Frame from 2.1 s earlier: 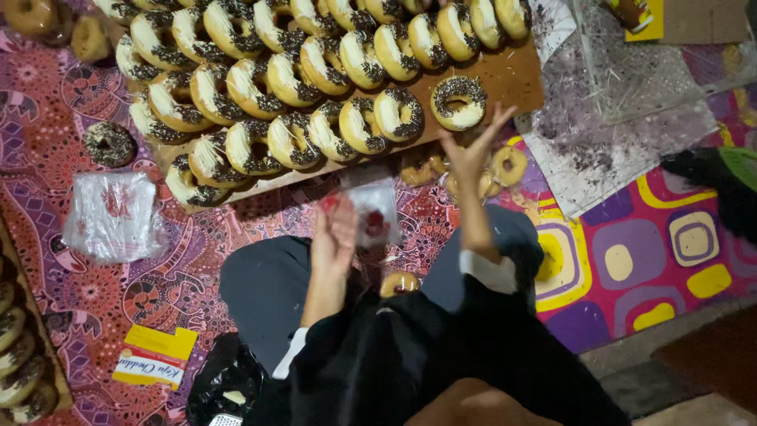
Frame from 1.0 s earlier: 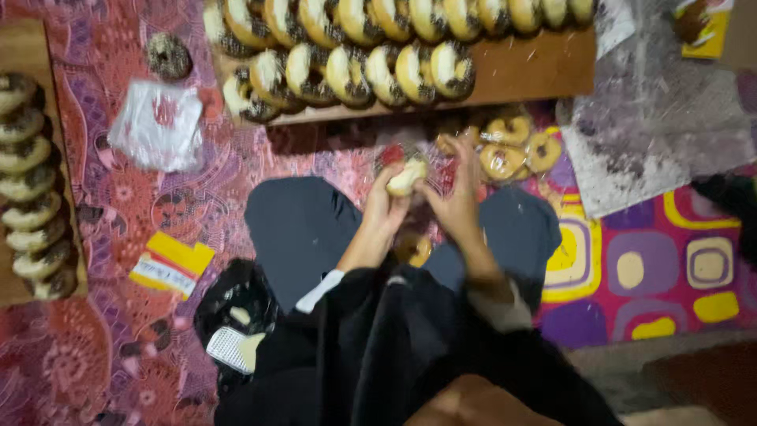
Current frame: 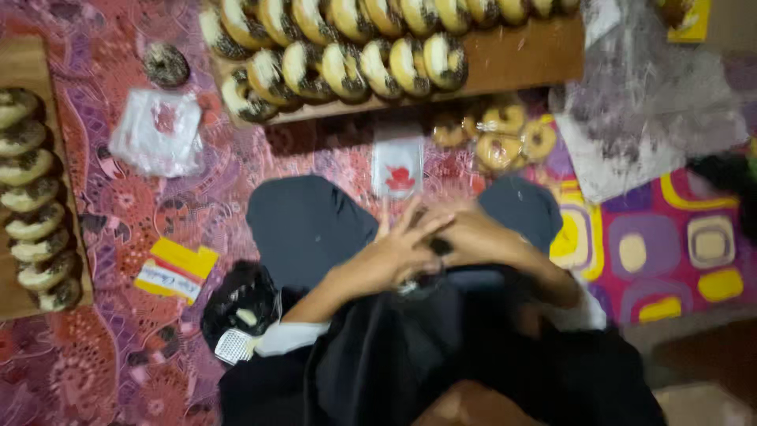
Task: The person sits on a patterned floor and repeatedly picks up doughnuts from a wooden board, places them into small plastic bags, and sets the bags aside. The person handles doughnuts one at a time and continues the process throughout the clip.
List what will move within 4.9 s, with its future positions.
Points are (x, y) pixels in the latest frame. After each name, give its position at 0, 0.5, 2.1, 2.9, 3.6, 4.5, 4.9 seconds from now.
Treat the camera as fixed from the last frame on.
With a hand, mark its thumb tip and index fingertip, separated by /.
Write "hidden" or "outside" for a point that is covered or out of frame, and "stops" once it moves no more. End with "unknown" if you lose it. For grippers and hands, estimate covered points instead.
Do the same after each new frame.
cheese and chocolate doughnut: (426, 258) (325, 180) (518, 112) stops
cheese and chocolate doughnut: (445, 60) (445, 60) (445, 60) (472, 127) (420, 159) (420, 257) (389, 248)
clear plastic bag with red logo: (425, 263) (323, 182) (518, 112) stops
clear plastic bag with red logo: (397, 164) (397, 164) (355, 146) (394, 124) (416, 149) (423, 259) (387, 254)
left hand: (408, 231)/(419, 215) (294, 196)/(295, 191) (334, 137)/(348, 133) (368, 123)/(389, 113) (415, 149)/(426, 142) (424, 231)/(436, 220) (288, 208)/(310, 206)
right hand: (430, 252)/(425, 233) (345, 175)/(342, 169) (450, 97)/(452, 84) (464, 137)/(553, 84) (440, 172)/(504, 123) (427, 270)/(414, 243) (394, 249)/(392, 233)

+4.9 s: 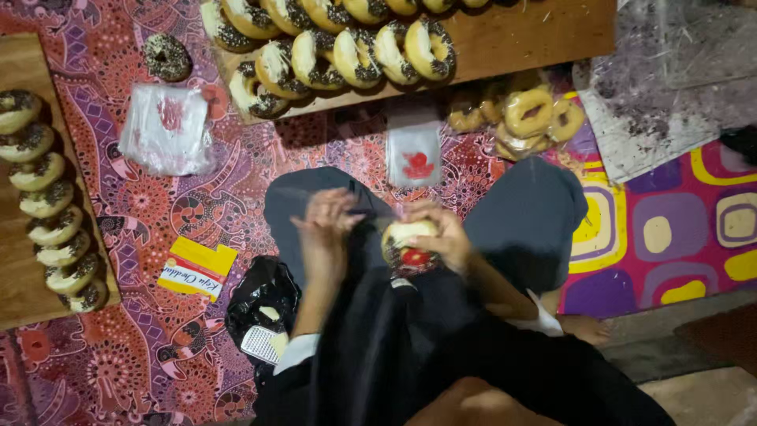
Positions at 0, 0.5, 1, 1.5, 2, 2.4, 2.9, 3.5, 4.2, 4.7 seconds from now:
cheese and chocolate doughnut: (410, 245) (314, 209) (530, 105) stops
cheese and chocolate doughnut: (429, 49) (429, 49) (429, 49) (429, 49) (431, 32) (471, 32) (450, 130) (435, 157) (429, 251) (435, 252)
clear plastic bag with red logo: (410, 252) (314, 212) (527, 109) stops
clear plastic bag with red logo: (414, 154) (414, 154) (414, 154) (408, 147) (342, 133) (361, 132) (403, 117) (434, 149) (428, 240) (434, 241)
left hand: (308, 208)/(330, 205) (294, 234)/(295, 234) (390, 179)/(378, 131) (398, 173)/(387, 126) (323, 132)/(342, 126) (336, 133)/(363, 126) (377, 124)/(400, 107) (414, 142)/(424, 139) (424, 194)/(427, 199) (423, 223)/(430, 223)
right hand: (414, 246)/(411, 230) (340, 206)/(342, 202) (520, 118)/(536, 103) (401, 147)/(407, 143) (421, 54)/(482, 7) (462, 61)/(543, 27) (446, 163)/(528, 107) (450, 152)/(458, 131) (482, 184)/(482, 169) (455, 225)/(449, 206)

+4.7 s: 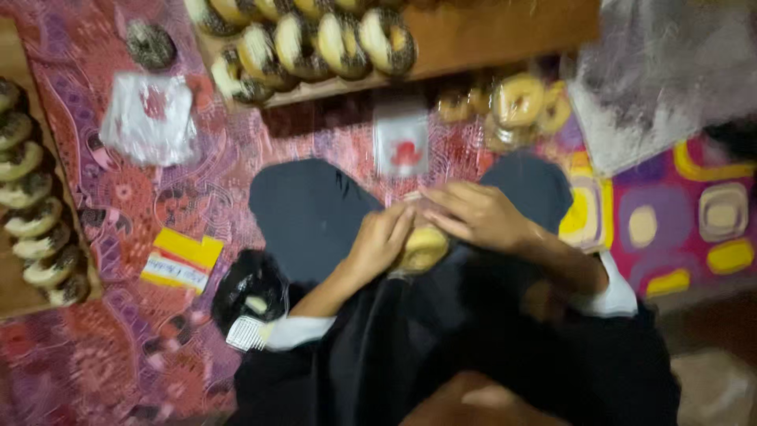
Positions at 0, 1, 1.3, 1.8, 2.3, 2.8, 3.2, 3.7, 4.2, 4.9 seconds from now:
cheese and chocolate doughnut: (421, 246) (389, 268) (409, 244) (383, 248) (272, 192) (431, 154) (444, 157) (462, 160) stops
cheese and chocolate doughnut: (387, 41) (387, 41) (387, 41) (387, 41) (387, 41) (387, 41) (387, 41) (387, 41) (375, 19) (414, 22)
clear plastic bag with red logo: (420, 234) (391, 258) (406, 239) (382, 249) (271, 197) (430, 154) (444, 157) (462, 160) stops
clear plastic bag with red logo: (401, 142) (401, 142) (401, 142) (401, 142) (401, 142) (401, 142) (393, 147) (382, 149) (306, 146) (303, 131)
left hand: (410, 216)/(417, 216) (390, 220)/(390, 220) (407, 219)/(409, 212) (387, 240)/(408, 226) (276, 222)/(270, 224) (377, 166)/(366, 144) (385, 161)/(371, 116) (369, 107)/(341, 99) (283, 140)/(296, 134) (282, 127)/(298, 129)
right hand: (441, 218)/(435, 198) (440, 194)/(432, 171) (409, 222)/(411, 208) (401, 261)/(386, 247) (320, 190)/(321, 185) (430, 164)/(439, 141) (375, 122)/(376, 115) (381, 130)/(375, 113) (369, 36)/outside (392, 38)/(475, 20)

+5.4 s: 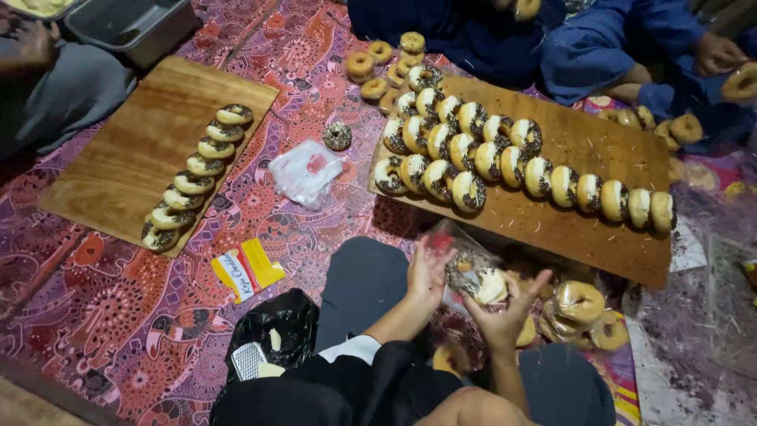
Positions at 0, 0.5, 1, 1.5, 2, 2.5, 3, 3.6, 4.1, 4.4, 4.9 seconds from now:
cheese and chocolate doughnut: (478, 279) (464, 275) (462, 321) (466, 387) (429, 295) (370, 308) (487, 320) stops
cheese and chocolate doughnut: (468, 192) (468, 192) (468, 192) (468, 192) (468, 192) (468, 192) (468, 192) (468, 192) (468, 192) (502, 202) (474, 264)
clear plastic bag with red logo: (444, 248) (456, 267) (464, 309) (466, 387) (428, 301) (370, 310) (487, 320) stops
clear plastic bag with red logo: (472, 289) (472, 289) (472, 289) (472, 289) (472, 289) (472, 289) (467, 280) (437, 224) (371, 219) (403, 227) (460, 240)
left hand: (421, 244)/(430, 243) (454, 266)/(459, 267) (454, 285)/(463, 286) (469, 348)/(482, 348) (405, 273)/(410, 270) (353, 321)/(350, 313) (446, 300)/(458, 273) (414, 242)/(424, 245) (348, 239)/(364, 236) (382, 237)/(399, 234) (456, 258)/(462, 258)
right hand: (463, 292)/(546, 268) (463, 297)/(515, 267) (495, 297)/(494, 286) (512, 362)/(508, 321) (450, 271)/(437, 270) (392, 312)/(398, 302) (462, 291)/(463, 287) (435, 281)/(446, 255) (489, 235)/(535, 201) (477, 216)/(536, 207) (463, 285)/(531, 249)

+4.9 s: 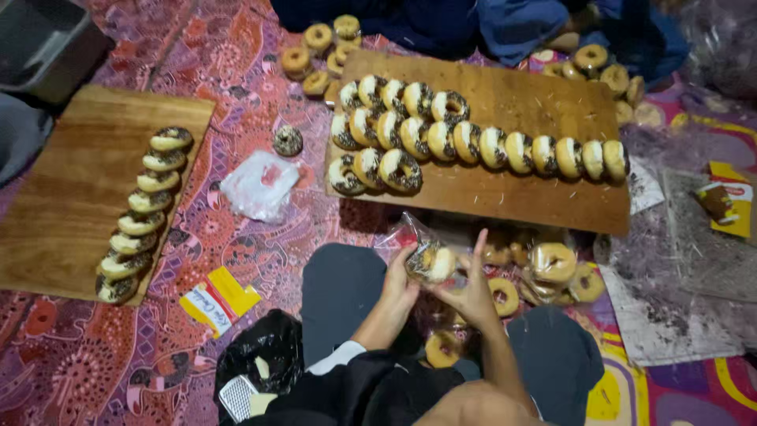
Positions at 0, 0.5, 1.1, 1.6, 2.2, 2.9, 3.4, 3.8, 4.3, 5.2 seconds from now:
cheese and chocolate doughnut: (431, 262) (438, 301) (452, 367) (435, 338) (347, 296) (445, 327) stops
cheese and chocolate doughnut: (400, 170) (400, 170) (400, 170) (400, 170) (400, 170) (400, 170) (400, 170) (400, 170) (426, 186) (439, 292)
clear plastic bag with red logo: (409, 243) (435, 298) (452, 369) (435, 348) (348, 294) (445, 327) stops
clear plastic bag with red logo: (439, 260) (439, 260) (439, 260) (439, 260) (439, 260) (435, 235) (366, 241) (325, 247) (351, 223) (434, 289)
left hand: (418, 251)/(425, 248) (434, 300)/(419, 264) (450, 340)/(458, 328) (414, 291)/(444, 288) (336, 314)/(333, 313) (420, 260)/(428, 234) (359, 238)/(372, 236) (315, 260)/(328, 253) (341, 228)/(365, 217) (426, 285)/(427, 279)
right hand: (427, 279)/(486, 230) (448, 277)/(445, 269) (483, 333)/(480, 322) (438, 327)/(435, 313) (366, 297)/(373, 302) (433, 262)/(436, 258) (379, 267)/(386, 232) (441, 205)/(469, 160) (416, 204)/(487, 203) (450, 289)/(442, 277)

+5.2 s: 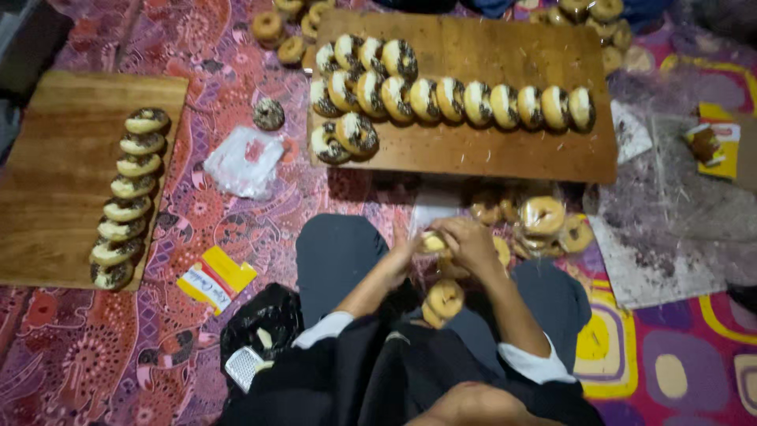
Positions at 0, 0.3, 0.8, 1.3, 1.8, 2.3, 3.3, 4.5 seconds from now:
cheese and chocolate doughnut: (433, 243) (440, 285) (422, 316) (360, 232) (357, 264) hidden hidden hidden
cheese and chocolate doughnut: (356, 135) (356, 135) (356, 135) (356, 135) (356, 135) (356, 135) (356, 135) (441, 152)
clear plastic bag with red logo: (428, 243) (437, 269) (421, 318) (356, 234) (353, 265) hidden hidden hidden
clear plastic bag with red logo: (435, 208) (435, 208) (435, 208) (435, 208) (435, 208) (422, 219) (372, 213) (366, 195)
left hand: (421, 241)/(422, 236) (424, 248)/(439, 245) (440, 312)/(452, 311) (337, 235)/(336, 232) (353, 281)/(350, 275) (419, 239)/(416, 207) (362, 212)/(372, 211) (363, 207)/(373, 207)
right hand: (444, 240)/(435, 230) (450, 255)/(444, 241) (448, 314)/(434, 287) (384, 222)/(377, 223) (379, 255)/(381, 245) (418, 220)/(425, 209) (382, 255)/(384, 217) (409, 182)/(454, 143)

